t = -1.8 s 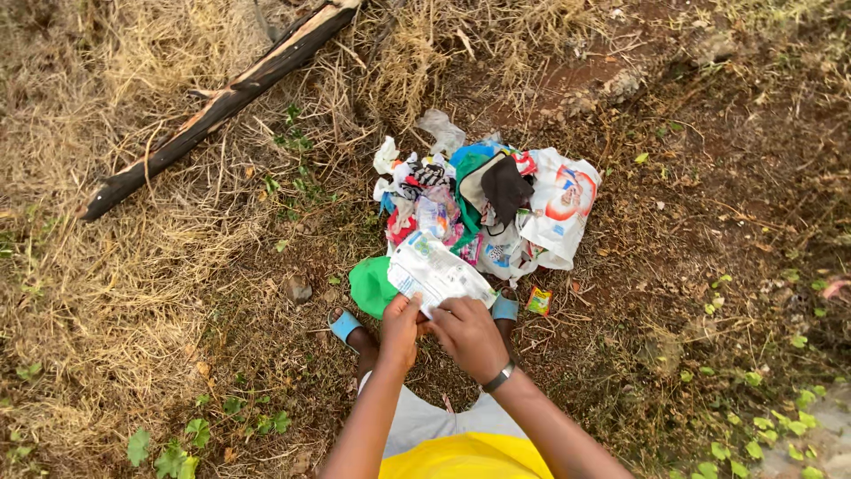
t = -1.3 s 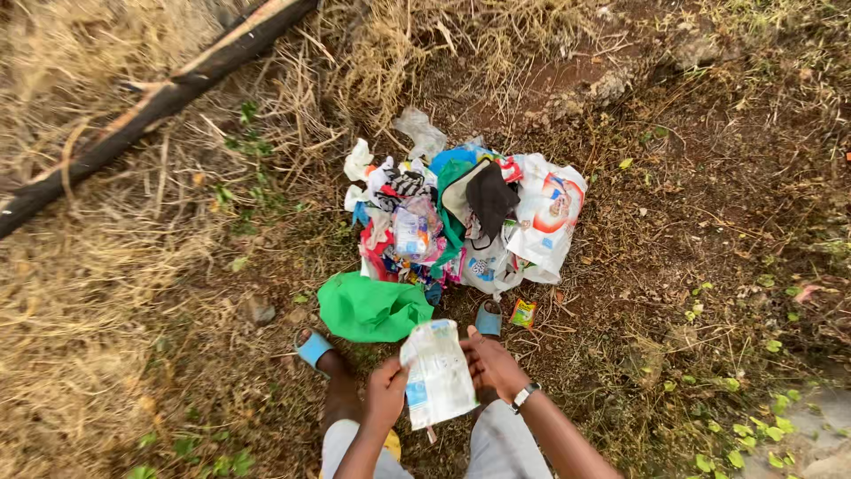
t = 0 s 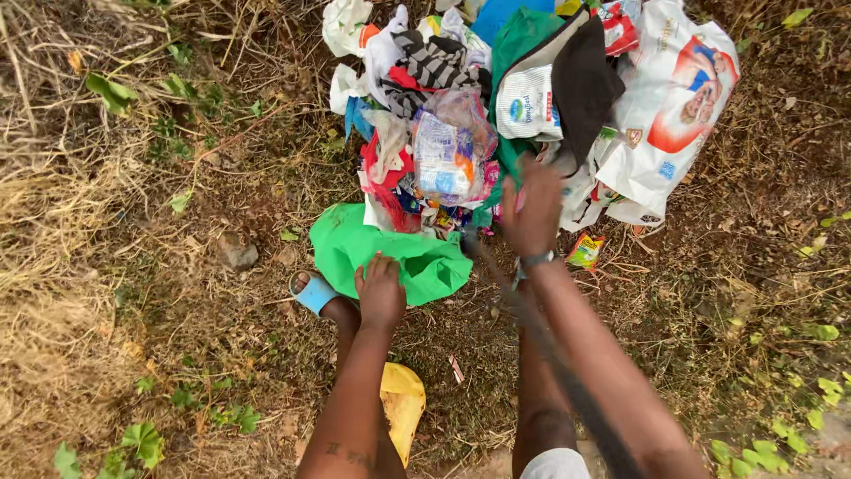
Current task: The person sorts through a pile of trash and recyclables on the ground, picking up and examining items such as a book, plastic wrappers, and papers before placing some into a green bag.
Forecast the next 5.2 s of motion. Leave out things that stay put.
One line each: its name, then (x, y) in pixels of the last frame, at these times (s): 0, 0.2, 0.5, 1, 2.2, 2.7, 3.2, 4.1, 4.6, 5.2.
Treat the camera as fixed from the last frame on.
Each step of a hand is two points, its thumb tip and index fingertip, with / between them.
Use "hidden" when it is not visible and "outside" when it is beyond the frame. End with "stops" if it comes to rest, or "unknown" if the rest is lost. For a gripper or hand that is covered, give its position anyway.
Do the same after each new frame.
green fabric bag: (388, 258) (380, 263) (382, 267) (362, 268) (388, 322) (389, 389) (459, 449) (497, 412) (444, 379) (437, 367)
left hand: (397, 288)/(396, 264) (387, 282)/(382, 275) (374, 273)/(368, 261) (404, 285)/(378, 268) (347, 377)/(342, 364) outside outside outside outside outside
right hand: (509, 184)/(522, 167) (442, 290)/(427, 284) (438, 324)/(430, 315) (418, 354)/(403, 353) (466, 369)/(444, 353) outside/(482, 442) outside (389, 380)/(374, 358) (431, 378)/(416, 356) (483, 349)/(480, 327)

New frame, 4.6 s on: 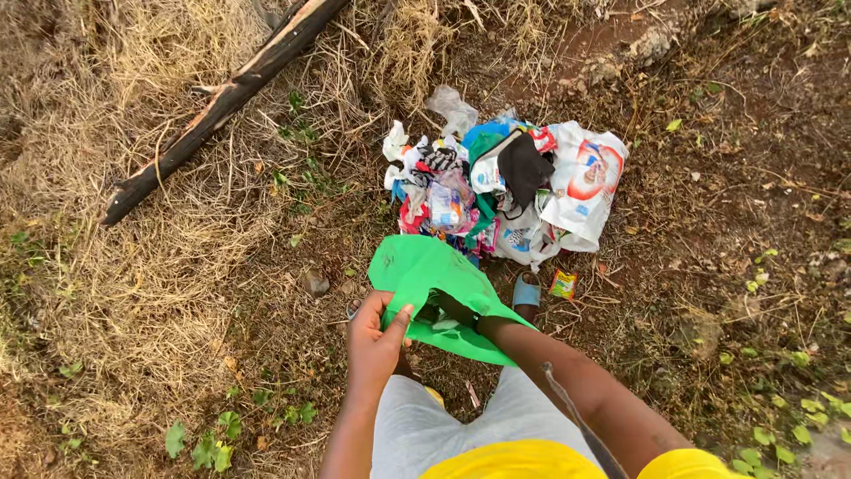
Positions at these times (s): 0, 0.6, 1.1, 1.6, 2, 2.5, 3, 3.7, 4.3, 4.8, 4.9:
green fabric bag: (439, 295) (436, 300) (424, 301) (416, 288) (414, 266) (408, 241) (402, 270) (416, 271) (444, 286) (444, 291) (437, 289)
crumpled white paper bunch with red strip: hidden (449, 303) (462, 301) (475, 289) (509, 239) (504, 195) (509, 195) (464, 198) stops
left hand: (410, 308)/(408, 304) (417, 310)/(413, 303) (408, 303)/(404, 302) (399, 297)/(396, 293) (391, 284)/(388, 280) (385, 271)/(382, 268) (370, 297)/(368, 296) (390, 291)/(389, 286) (426, 303)/(424, 293) (415, 305)/(415, 298) (413, 305)/(411, 298)
right hand: (432, 298)/(424, 288) (468, 299)/(466, 289) (463, 306)/(461, 284) (477, 298)/(476, 274) (511, 240)/(519, 228) (496, 188)/(505, 180) (510, 190)/(515, 181) (453, 276)/(436, 269) (402, 289)/(390, 280) (424, 298)/(419, 280) (439, 296)/(439, 278)

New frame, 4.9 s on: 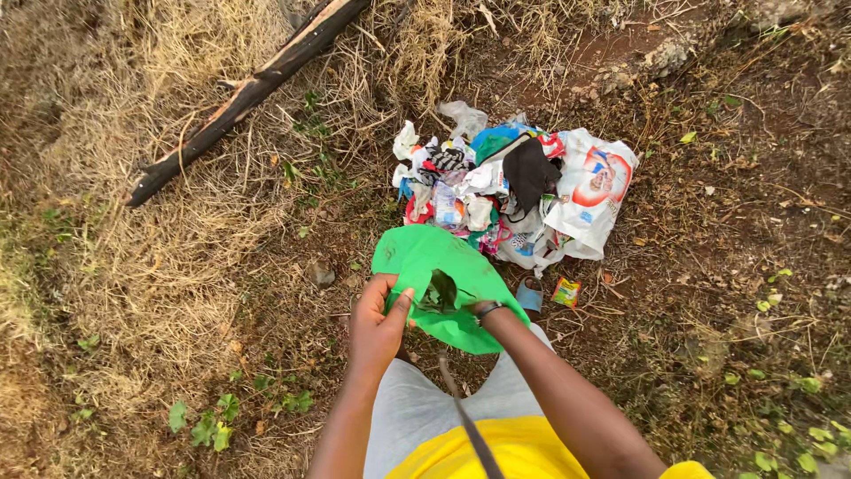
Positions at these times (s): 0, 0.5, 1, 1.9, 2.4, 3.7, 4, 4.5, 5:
green fabric bag: (439, 283) (429, 295) (436, 289) (445, 280) (404, 273) (408, 275) (409, 279) (421, 254) (414, 265)
brown and white paper scraps: hidden hidden hidden (479, 282) (512, 266) (533, 203) (557, 213) (541, 207) (541, 207)
left hand: (411, 293)/(410, 287) (412, 301)/(408, 298) (403, 302)/(400, 295) (425, 286)/(413, 274) (412, 282)/(401, 268) (386, 313)/(387, 305) (385, 321)/(389, 314) (401, 289)/(400, 280) (402, 285)/(400, 279)
right hand: (443, 294)/(444, 276) (418, 295)/(413, 272) (456, 281)/(449, 268) (486, 286)/(477, 279) (521, 274)/(517, 255) (529, 197)/(534, 193) (557, 220)/(564, 216) (552, 191)/(557, 178) (445, 308)/(427, 286)

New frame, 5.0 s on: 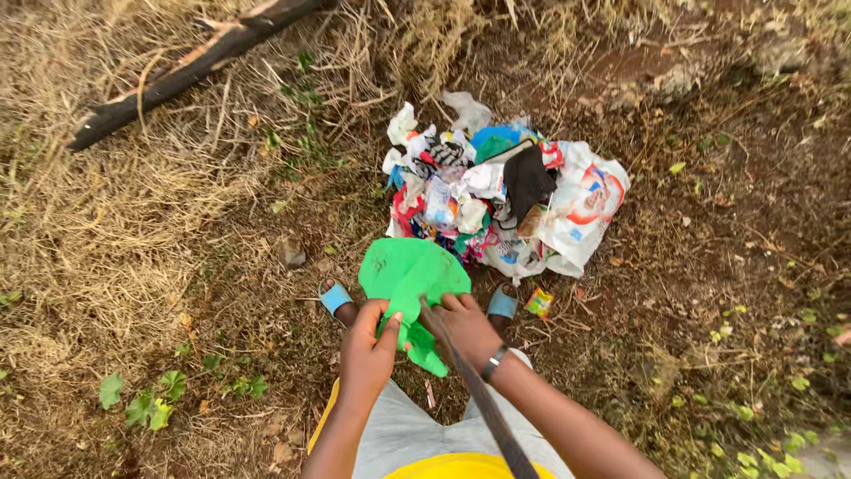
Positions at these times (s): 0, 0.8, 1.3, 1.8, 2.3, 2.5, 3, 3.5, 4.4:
green fabric bag: (412, 290) (411, 317) (423, 310) (423, 312) (409, 304) (411, 308) (411, 309) (400, 306) (410, 294)
pink plastic razor: hidden hidden hidden (471, 316) (484, 305) (498, 286) (501, 281) (545, 274) hidden
left hand: (400, 316)/(398, 308) (396, 342)/(395, 330) (409, 352)/(404, 337) (401, 328)/(401, 319) (373, 322)/(377, 314) (373, 323)/(377, 319) (369, 326)/(374, 321) (358, 328)/(365, 321) (395, 323)/(398, 318)
right hand: (439, 339)/(422, 311) (421, 347)/(412, 327) (409, 291)/(403, 277) (494, 324)/(497, 313) (507, 319)/(504, 306) (519, 312)/(506, 305) (527, 303)/(510, 301) (549, 281)/(542, 280) (431, 334)/(411, 316)

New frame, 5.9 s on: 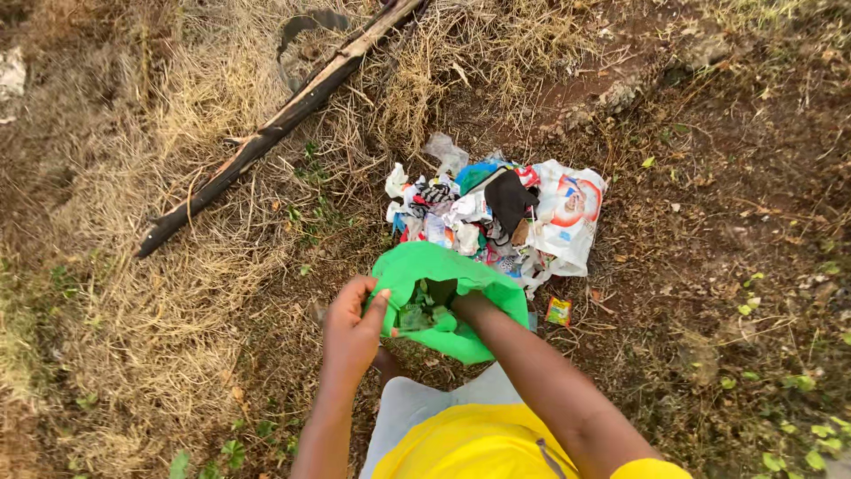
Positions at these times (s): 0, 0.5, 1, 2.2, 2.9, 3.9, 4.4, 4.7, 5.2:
green fabric bag: (445, 298) (435, 283) (436, 299) (426, 295) (399, 296) (423, 361) (397, 309) (366, 282) (418, 355)
exercise book with giraffe cover: hidden hidden hidden (447, 313) (480, 289) (459, 278) (461, 247) (432, 303) (431, 280)
left hand: (385, 292)/(387, 290) (389, 281)/(389, 277) (372, 296)/(376, 292) (386, 295)/(383, 285) (384, 294)/(373, 277) (399, 296)/(416, 294) (355, 284)/(398, 282) (350, 281)/(402, 279) (396, 299)/(411, 292)
right hand: (400, 268)/(403, 254) (373, 279)/(371, 266) (386, 272)/(385, 262) (493, 319)/(482, 301) (501, 302)/(506, 279) (485, 301)/(486, 278) (472, 285)/(476, 261) (461, 303)/(453, 287) (483, 275)/(478, 247)

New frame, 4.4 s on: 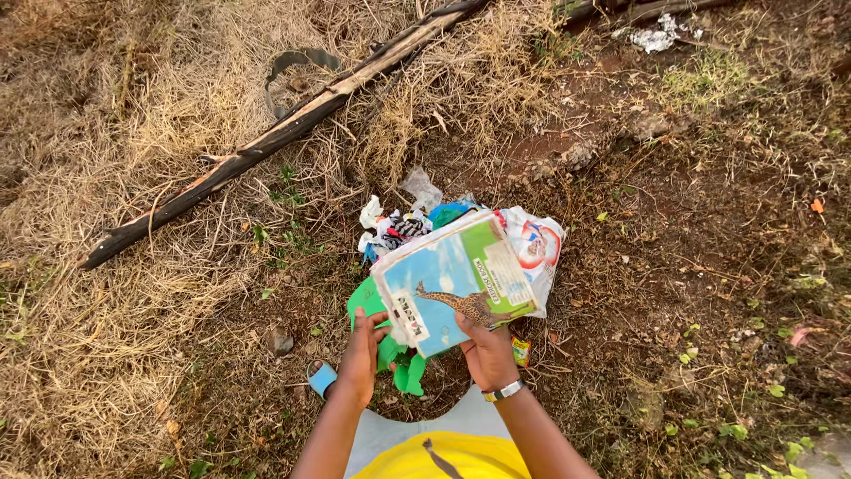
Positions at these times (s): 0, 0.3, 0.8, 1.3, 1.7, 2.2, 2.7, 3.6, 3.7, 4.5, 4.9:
green fabric bag: (388, 339) (362, 310) (405, 386) (397, 381) (407, 400) (400, 396) (405, 406) (424, 402) (421, 403) (452, 387) (475, 396)
exercise book with giraffe cover: (455, 283) (425, 333) (424, 311) (432, 327) (440, 323) (449, 324) (450, 323) (448, 323) (448, 325) (431, 326) (436, 338)
left hand: (352, 310)/(392, 314) (347, 306)/(396, 310) (390, 328)/(403, 324) (407, 330)/(423, 332) (399, 325)/(416, 324) (397, 322)/(416, 323) (393, 325)/(412, 325) (398, 328)/(409, 327) (394, 330)/(400, 326) (405, 346)/(402, 335) (422, 365)/(419, 354)
right hand: (463, 320)/(468, 298) (453, 332)/(447, 315) (475, 309)/(471, 284) (453, 307)/(427, 305) (469, 308)/(437, 295) unknown

